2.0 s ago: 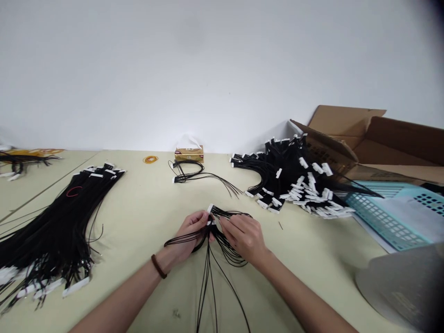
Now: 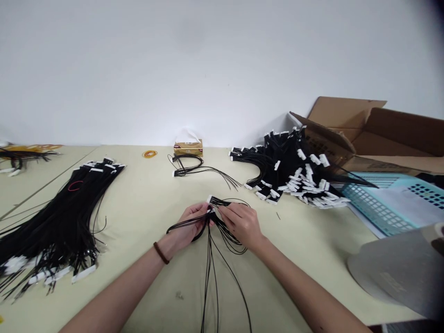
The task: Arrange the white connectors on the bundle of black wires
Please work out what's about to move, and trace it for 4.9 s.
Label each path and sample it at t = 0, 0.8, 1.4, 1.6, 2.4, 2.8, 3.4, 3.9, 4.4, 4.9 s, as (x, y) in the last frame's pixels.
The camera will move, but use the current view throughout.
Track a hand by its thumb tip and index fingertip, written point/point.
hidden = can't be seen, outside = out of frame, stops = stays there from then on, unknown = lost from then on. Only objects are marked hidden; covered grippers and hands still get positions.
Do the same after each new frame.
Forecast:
left hand: (210, 206)/(214, 211) (211, 205)/(214, 212) (212, 206)/(217, 213) (213, 206)/(218, 214) (206, 202)/(206, 206) stops
right hand: (222, 209)/(220, 214) (223, 210)/(221, 215) (223, 210)/(221, 216) (222, 211)/(221, 216) (216, 219)/(207, 217) (212, 220)/(207, 221) (211, 220)/(208, 221) (210, 221)/(206, 222) (223, 206)/(213, 206) (275, 178)/(269, 183)

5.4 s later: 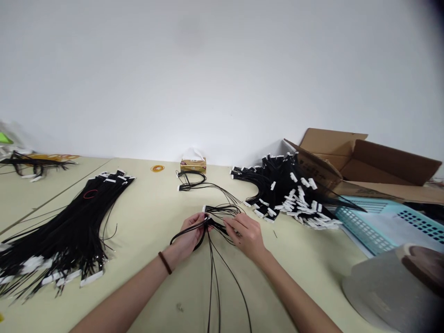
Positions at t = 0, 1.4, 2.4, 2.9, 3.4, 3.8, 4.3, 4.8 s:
right hand: (227, 223)/(221, 223) (232, 218)/(229, 222) (226, 222)/(225, 228) (225, 224)/(223, 229) stops

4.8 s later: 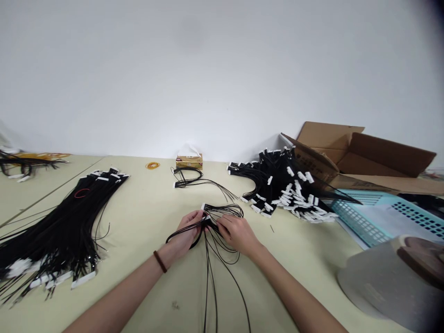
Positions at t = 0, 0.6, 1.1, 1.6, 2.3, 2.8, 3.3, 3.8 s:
right hand: (220, 222)/(218, 228) (220, 223)/(217, 228) (220, 223)/(218, 229) (220, 224)/(218, 228) (220, 223)/(218, 229) (221, 220)/(219, 225) (228, 215)/(221, 214) (243, 204)/(237, 204)

